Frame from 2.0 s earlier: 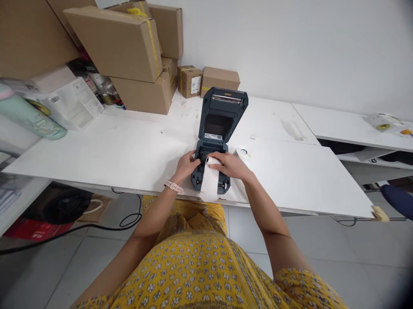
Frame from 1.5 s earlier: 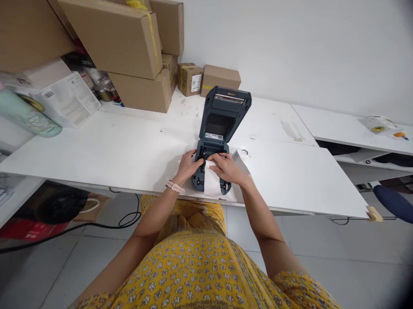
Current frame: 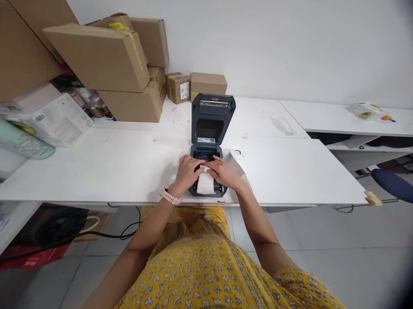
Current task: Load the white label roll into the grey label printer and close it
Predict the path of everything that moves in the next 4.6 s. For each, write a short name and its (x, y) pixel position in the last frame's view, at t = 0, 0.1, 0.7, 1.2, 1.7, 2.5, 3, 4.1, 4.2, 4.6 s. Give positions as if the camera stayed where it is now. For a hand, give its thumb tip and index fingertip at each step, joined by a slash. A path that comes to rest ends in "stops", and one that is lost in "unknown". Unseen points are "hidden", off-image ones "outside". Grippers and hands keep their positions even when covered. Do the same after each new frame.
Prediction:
grey label printer: (209, 146) (209, 146) (209, 146) (209, 146) (209, 146) (209, 146) (209, 146) (209, 146) (209, 146) (209, 163)
small white label roll: (206, 171) (206, 171) (206, 170) (206, 169) (206, 170) (206, 173) (207, 170) (208, 171) (208, 172) (209, 187)
left hand: (202, 167)/(205, 163) (201, 169)/(206, 163) (198, 167)/(204, 164) (195, 165)/(202, 152) (195, 165)/(202, 151) (195, 164)/(202, 150) (205, 170)/(200, 151) (208, 176)/(201, 151) (208, 178)/(200, 151) (203, 197)/(182, 168)
right hand: (209, 170)/(200, 167) (209, 170)/(200, 166) (210, 170)/(202, 167) (210, 171)/(200, 166) (207, 171)/(198, 166) (202, 179)/(197, 165) (201, 183)/(197, 163) (240, 122)/(238, 107) (245, 95)/(236, 85) (233, 164)/(223, 155)

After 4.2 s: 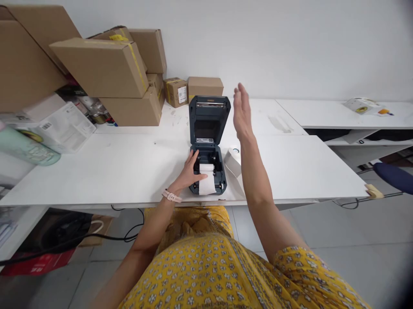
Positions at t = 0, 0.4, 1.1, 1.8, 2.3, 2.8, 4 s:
grey label printer: (206, 146) (208, 162) (207, 168) (208, 168) (207, 166) (206, 147) (206, 147)
small white label roll: (206, 169) (207, 183) (207, 183) (207, 183) (207, 183) (207, 183) (208, 169)
left hand: (207, 177)/(199, 151) (204, 195)/(182, 168) (200, 178)/(183, 163) (212, 196)/(217, 211) unknown
right hand: (238, 96)/(230, 87) (230, 161)/(220, 153) (218, 180)/(228, 165) (222, 182)/(228, 166) (210, 183)/(207, 175) (233, 182)/(233, 160) (211, 171)/(200, 162)

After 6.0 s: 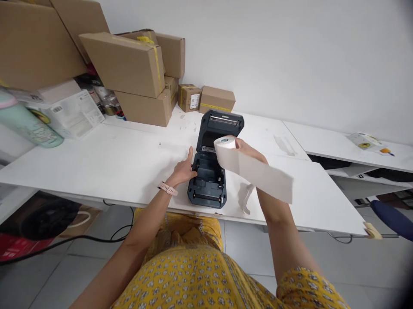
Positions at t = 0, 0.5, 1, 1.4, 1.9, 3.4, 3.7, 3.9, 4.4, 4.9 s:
grey label printer: (211, 158) (211, 158) (211, 158) (211, 158) (211, 158) (207, 177) stops
large white label roll: (225, 149) (208, 166) (208, 170) stops
left hand: (194, 174)/(190, 147) (193, 173)/(191, 150) (194, 171)/(192, 154) (193, 171)/(194, 157) (202, 189)/(189, 169) unknown
right hand: (227, 160)/(222, 150) (202, 178)/(201, 163) (197, 183)/(198, 166) (191, 210)/(195, 187) (240, 162)/(233, 157) (219, 191)/(228, 178) (219, 191)/(227, 177) (221, 191)/(227, 178) (219, 192)/(228, 177) (206, 192)/(204, 187)

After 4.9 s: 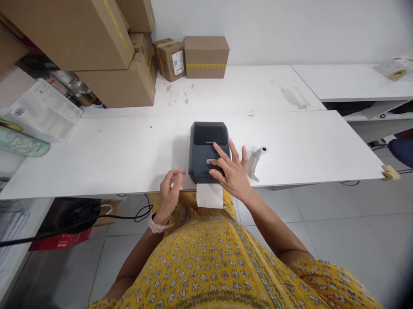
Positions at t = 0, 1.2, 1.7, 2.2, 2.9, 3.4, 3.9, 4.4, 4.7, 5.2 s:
grey label printer: (209, 153) (209, 130) stops
small white label roll: (261, 153) (261, 153) (261, 153) (261, 153) (261, 153) (311, 164) (208, 154) (207, 158) stops
large white label roll: (208, 148) (208, 148) (207, 147) (258, 145) (242, 147) stops
left hand: (182, 174)/(186, 173) (193, 154)/(191, 146) (192, 155)/(191, 147) (192, 154)/(191, 146) (191, 153)/(190, 145) (192, 154)/(191, 144) (193, 154)/(191, 145) (196, 153)/(190, 145) (196, 151)/(188, 142) (211, 167)/(210, 144)
right hand: (209, 172)/(207, 166) (233, 68)/(242, 54) (204, 156)/(197, 135) (256, 155)/(250, 120) (278, 146)/(279, 130) (293, 155)/(264, 138) (208, 158)/(201, 152) (206, 158)/(197, 152) (207, 158)/(197, 153) (209, 158)/(200, 156)

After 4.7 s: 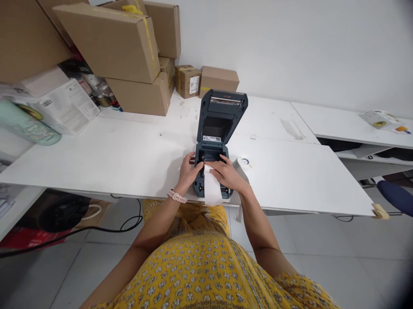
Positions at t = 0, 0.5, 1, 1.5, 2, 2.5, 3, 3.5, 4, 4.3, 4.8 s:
grey label printer: (215, 143) (215, 143) (215, 143) (215, 143) (219, 159) (214, 168) (213, 168) (214, 168) (214, 167) (216, 167) (215, 151)
left hand: (201, 162)/(195, 153) (214, 179)/(215, 157) (215, 179)/(216, 160) (218, 184)/(218, 163) (201, 190)/(203, 187) (206, 180)/(193, 165) (205, 200)/(203, 203) (222, 200)/(221, 207) (195, 192)/(194, 201) (191, 171)/(201, 161) (199, 164)/(197, 154)
right hand: (211, 170)/(202, 164) (213, 171)/(204, 167) (221, 159)/(217, 155) (242, 139)/(238, 135) (261, 136)/(244, 130) (225, 180)/(235, 165) (226, 180)/(235, 166) (225, 182)/(235, 165) (214, 184)/(214, 178) (232, 187)/(230, 166) (262, 88)/(247, 82)

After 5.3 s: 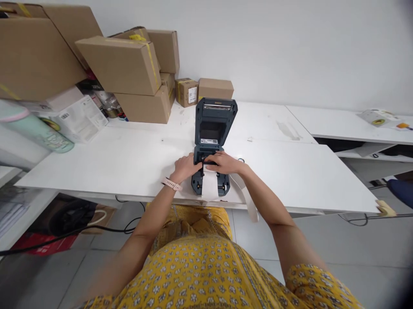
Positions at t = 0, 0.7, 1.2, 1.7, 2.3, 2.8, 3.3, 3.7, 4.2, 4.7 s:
grey label printer: (212, 147) (212, 147) (212, 147) (212, 147) (212, 147) (212, 147) (212, 147) (212, 147) (213, 155) (210, 169)
small white label roll: (210, 169) (291, 182) (255, 174) stops
large white label roll: (240, 162) (240, 162) (240, 162) (240, 161) (210, 162) (209, 160) (209, 160) (210, 160) (210, 160) hidden
left hand: (200, 164)/(195, 157) (196, 164)/(197, 158) (196, 164)/(198, 156) (198, 165)/(198, 154) (197, 166)/(200, 156) (196, 165)/(200, 154) (197, 165)/(195, 157) (205, 180)/(192, 163) (206, 181)/(189, 165) (204, 176)/(194, 163)
right hand: (207, 168)/(203, 165) (298, 181)/(289, 175) (259, 175)/(255, 162) (241, 170)/(238, 159) (207, 172)/(204, 157) (202, 182)/(200, 168) (200, 197)/(199, 180) (231, 155)/(225, 152) (244, 130)/(232, 121) (222, 179)/(230, 163)

